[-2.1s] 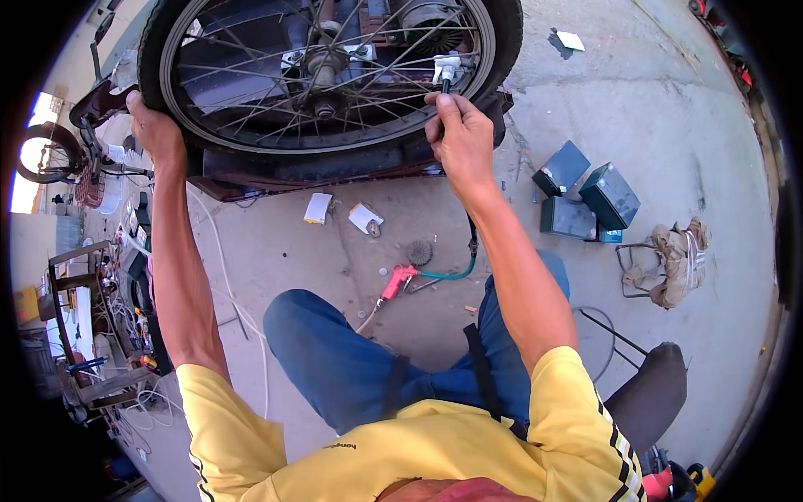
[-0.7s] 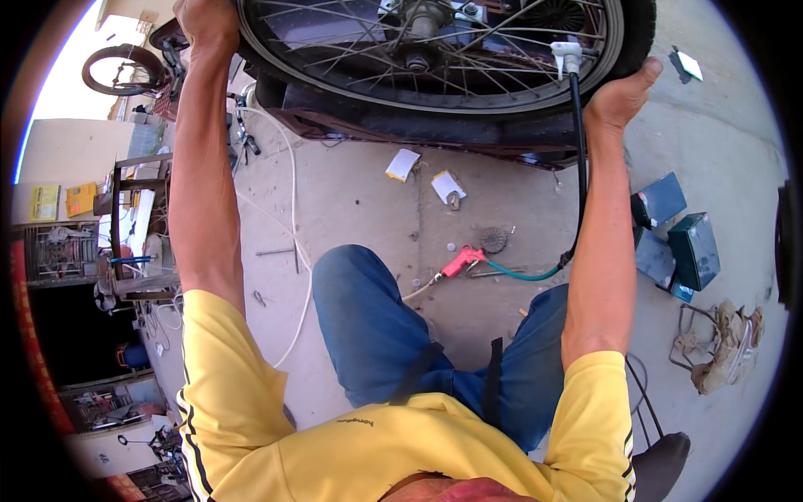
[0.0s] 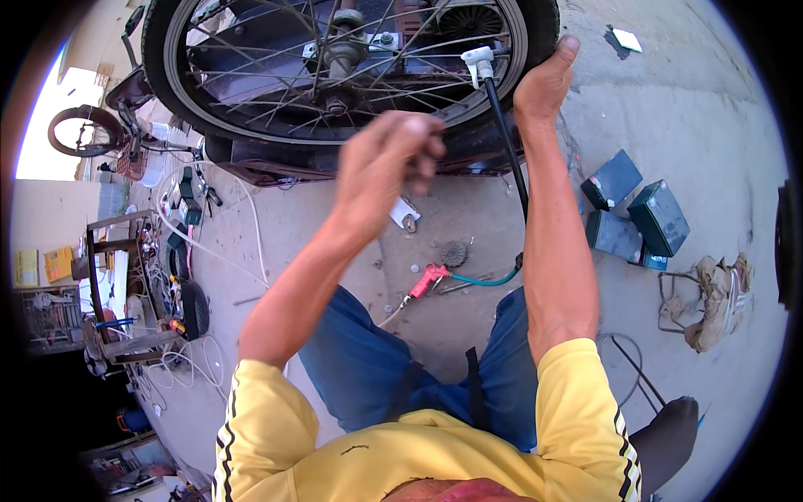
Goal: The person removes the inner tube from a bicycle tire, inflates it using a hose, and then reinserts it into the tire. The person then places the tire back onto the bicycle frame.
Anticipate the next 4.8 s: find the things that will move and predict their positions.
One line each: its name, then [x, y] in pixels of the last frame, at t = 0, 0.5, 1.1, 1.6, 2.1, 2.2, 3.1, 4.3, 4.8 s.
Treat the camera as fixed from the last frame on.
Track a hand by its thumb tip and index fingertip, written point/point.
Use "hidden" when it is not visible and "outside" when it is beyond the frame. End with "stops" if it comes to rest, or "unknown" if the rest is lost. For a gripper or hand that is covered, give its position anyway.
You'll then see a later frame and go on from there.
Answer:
black and teal air hose with red inflator and white chuck: [519, 260] [522, 259] [519, 255] [513, 245] [537, 233] [532, 238] [522, 214] [534, 228] [532, 228]
spoked rear wheel with black tire: [341, 53] [342, 55] [342, 55] [342, 55] [342, 55] [342, 55] [342, 55] [363, 54] [365, 52]
left hand: [417, 117]/[435, 128] [447, 41]/[474, 83] [454, 45]/[452, 64] [432, 54]/[437, 55] [487, 71]/[490, 57] [487, 65]/[491, 60] [402, 150]/[390, 121] [180, 68]/[174, 45] [172, 83]/[183, 75]
right hand: [572, 39]/[526, 29] [501, 72]/[504, 94] [478, 85]/[481, 92] [454, 101]/[452, 87] [573, 80]/[561, 79] [563, 72]/[553, 67] [550, 52]/[547, 44] [560, 87]/[559, 77] [528, 91]/[527, 85]

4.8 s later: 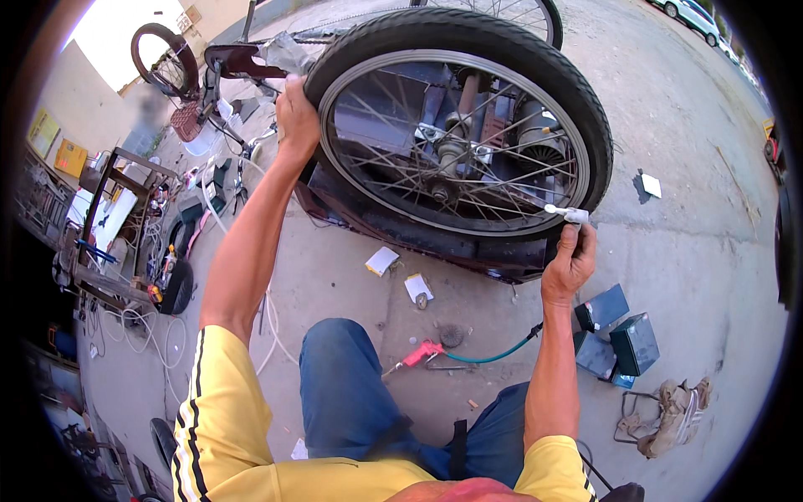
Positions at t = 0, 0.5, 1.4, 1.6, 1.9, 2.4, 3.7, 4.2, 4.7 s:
black and teal air hose with red inflator and white chuck: [536, 330] [535, 334] [537, 338] [529, 338] [522, 340] [437, 344] hidden hidden hidden
spoked rear wheel with black tire: [452, 144] [455, 140] [468, 144] [452, 151] [451, 152] [424, 140] stops
left hand: [300, 84]/[308, 83] [463, 50]/[446, 7] [462, 5]/[439, 26] [425, 0]/[411, 30] [455, 12]/[430, 33] [377, 146]/[361, 76] [143, 425]/[154, 433] [125, 324]/[134, 326] [115, 162]/[123, 165]
right hand: [568, 227]/[568, 221] [554, 224]/[560, 217] [555, 227]/[556, 216] [546, 230]/[547, 219] [535, 236]/[538, 227] [476, 296]/[474, 293] unknown

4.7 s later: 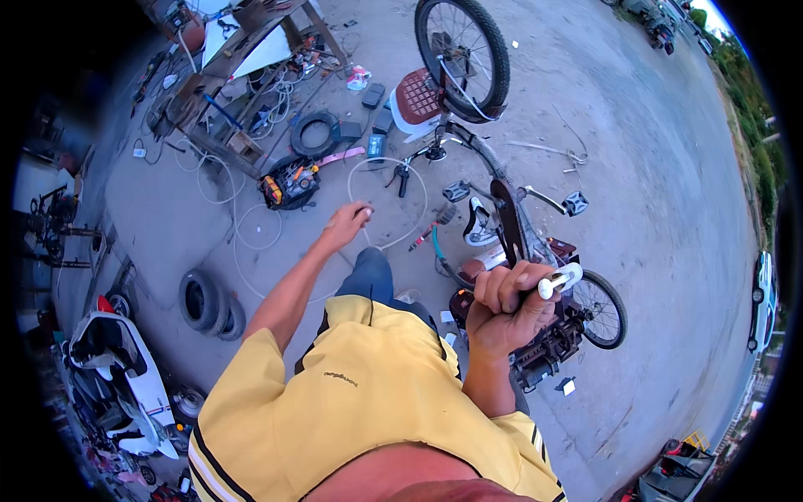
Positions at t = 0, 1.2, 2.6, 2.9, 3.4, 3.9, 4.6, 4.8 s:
black and teal air hose with red inflator and white chuck: [449, 271] [473, 123] [503, 135] [496, 155] [495, 153] [491, 149] [484, 147] [482, 149]
spoked front wheel with black tire: [462, 56] [461, 65] [450, 68] stops
left hand: [367, 211]/[370, 211] [461, 4]/[459, 2] [471, 52]/[480, 56] [471, 56]/[481, 62] [471, 58]/[481, 67] [475, 63]/[482, 73] stops
right hand: [553, 293]/[520, 283] [543, 108]/[529, 107] [496, 80]/[490, 87] [494, 77]/[487, 84] [493, 75]/[488, 80] [488, 71]/[483, 76] [478, 69]/[474, 72] [480, 74]/[474, 77]

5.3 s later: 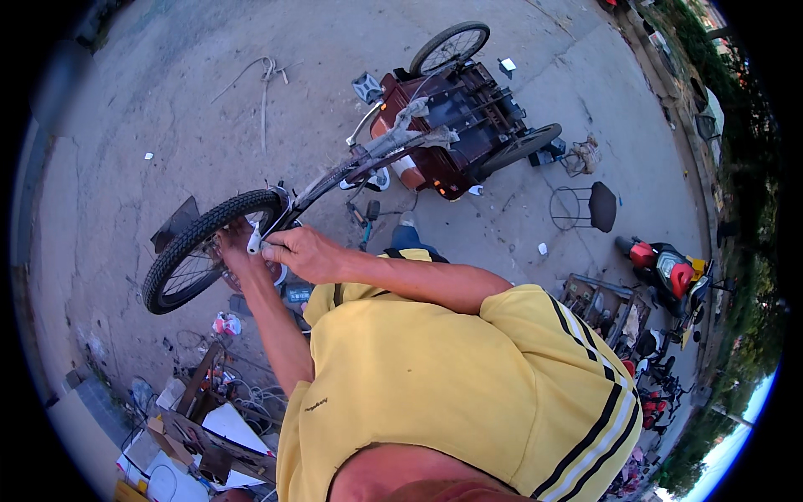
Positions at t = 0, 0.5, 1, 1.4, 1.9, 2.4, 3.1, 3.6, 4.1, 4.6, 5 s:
black and teal air hose with red inflator and white chuck: [366, 233] [373, 234] [305, 237] [316, 246] [311, 234] [318, 228] [311, 238] stops
spoked front wheel with black tire: [213, 250] [211, 250] [208, 250] [208, 257] [210, 245] [204, 257] stops
left hand: [217, 227]/[221, 216] [214, 221]/[219, 213] [252, 237]/[249, 231] [250, 236]/[265, 235] [250, 226]/[258, 224] [241, 211]/[253, 201] [217, 218]/[226, 208] [223, 216]/[230, 205] [220, 218]/[225, 207] [233, 215]/[216, 235] [231, 214]/[229, 226]
right hand: [268, 253]/[267, 257] [272, 256]/[272, 255] [279, 234]/[283, 235] [264, 220]/[273, 235] [262, 196]/[254, 175] [229, 208]/[210, 191] [218, 211]/[200, 199] [222, 217]/[206, 201] [213, 224]/[205, 210] stops

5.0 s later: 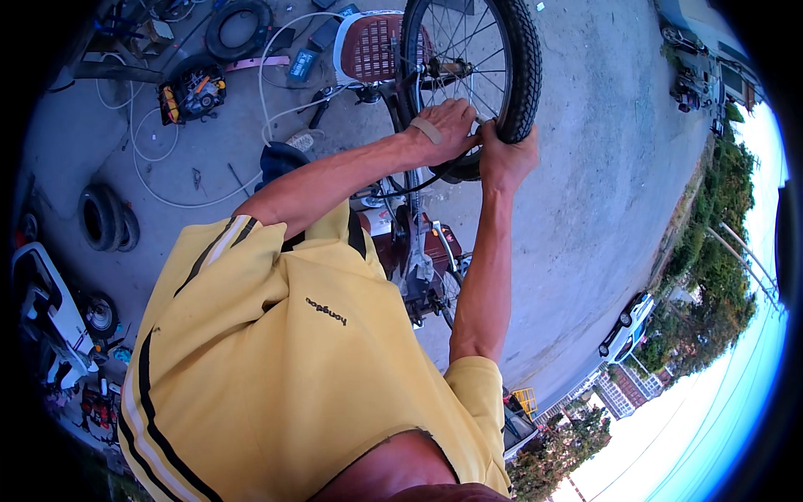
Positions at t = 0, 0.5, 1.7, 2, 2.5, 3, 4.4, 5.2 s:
black and teal air hose with red inflator and white chuck: [399, 193] [389, 195] [425, 258] [460, 267] [520, 209] [527, 258] [489, 205] [463, 194]
spoked front wheel with black tire: [469, 73] [471, 83] [461, 100] [461, 100] [461, 100] [461, 100] [467, 73] [466, 75]
left hand: [476, 135]/[465, 119] [469, 133]/[460, 125] [414, 282]/[398, 275] [447, 310]/[431, 304] [524, 317]/[497, 328] [529, 328]/[505, 342] [538, 53]/[524, 42] [530, 27]/[514, 17]
right hand: [491, 121]/[507, 124] [490, 119]/[510, 124] [512, 156]/[536, 138] [473, 241]/[467, 227] [404, 259]/[404, 235] [423, 280]/[416, 268] [422, 258]/[412, 254] [397, 234]/[390, 240]

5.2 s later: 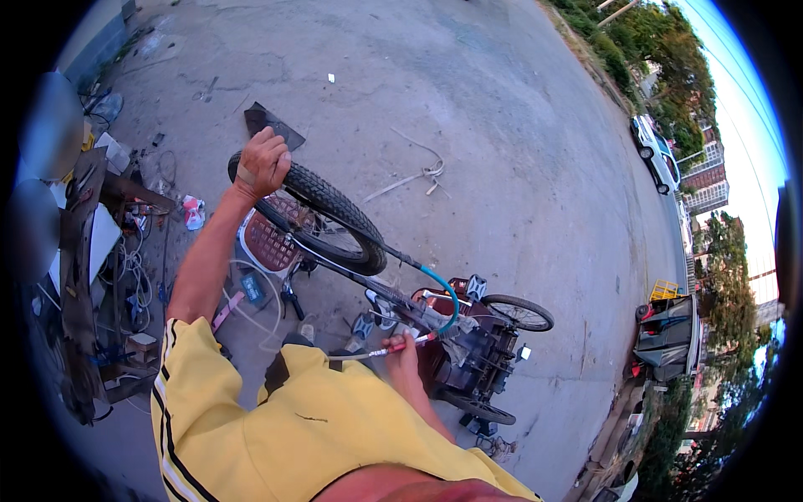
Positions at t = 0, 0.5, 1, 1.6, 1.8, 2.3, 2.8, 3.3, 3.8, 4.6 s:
black and teal air hose with red inflator and white chuck: [412, 261] [426, 266] [429, 270] [423, 278] [418, 281] [413, 291] [427, 289] [414, 288] [408, 297] [425, 303]
spoked front wheel with black tire: [310, 211] [307, 212] [321, 224] [318, 224] [317, 223] [321, 225] [330, 233] [311, 211] [313, 202] [316, 203]
left hand: [288, 153]/[277, 160] [297, 164]/[290, 167] [306, 170]/[297, 174] [325, 179]/[317, 180] [336, 189]/[328, 187] [351, 206]/[344, 202] [366, 212]/[355, 207] [342, 186]/[339, 185] [344, 219]/[354, 222] [346, 219]/[346, 216]
right hand: [404, 330]/[403, 339] [402, 329]/[402, 335] [392, 330]/[391, 337] [432, 321]/[427, 330] [441, 315]/[439, 323] [431, 319]/[435, 324] [446, 324]/[450, 325] [359, 234]/[367, 207] [367, 238]/[379, 212] [373, 248]/[384, 209]

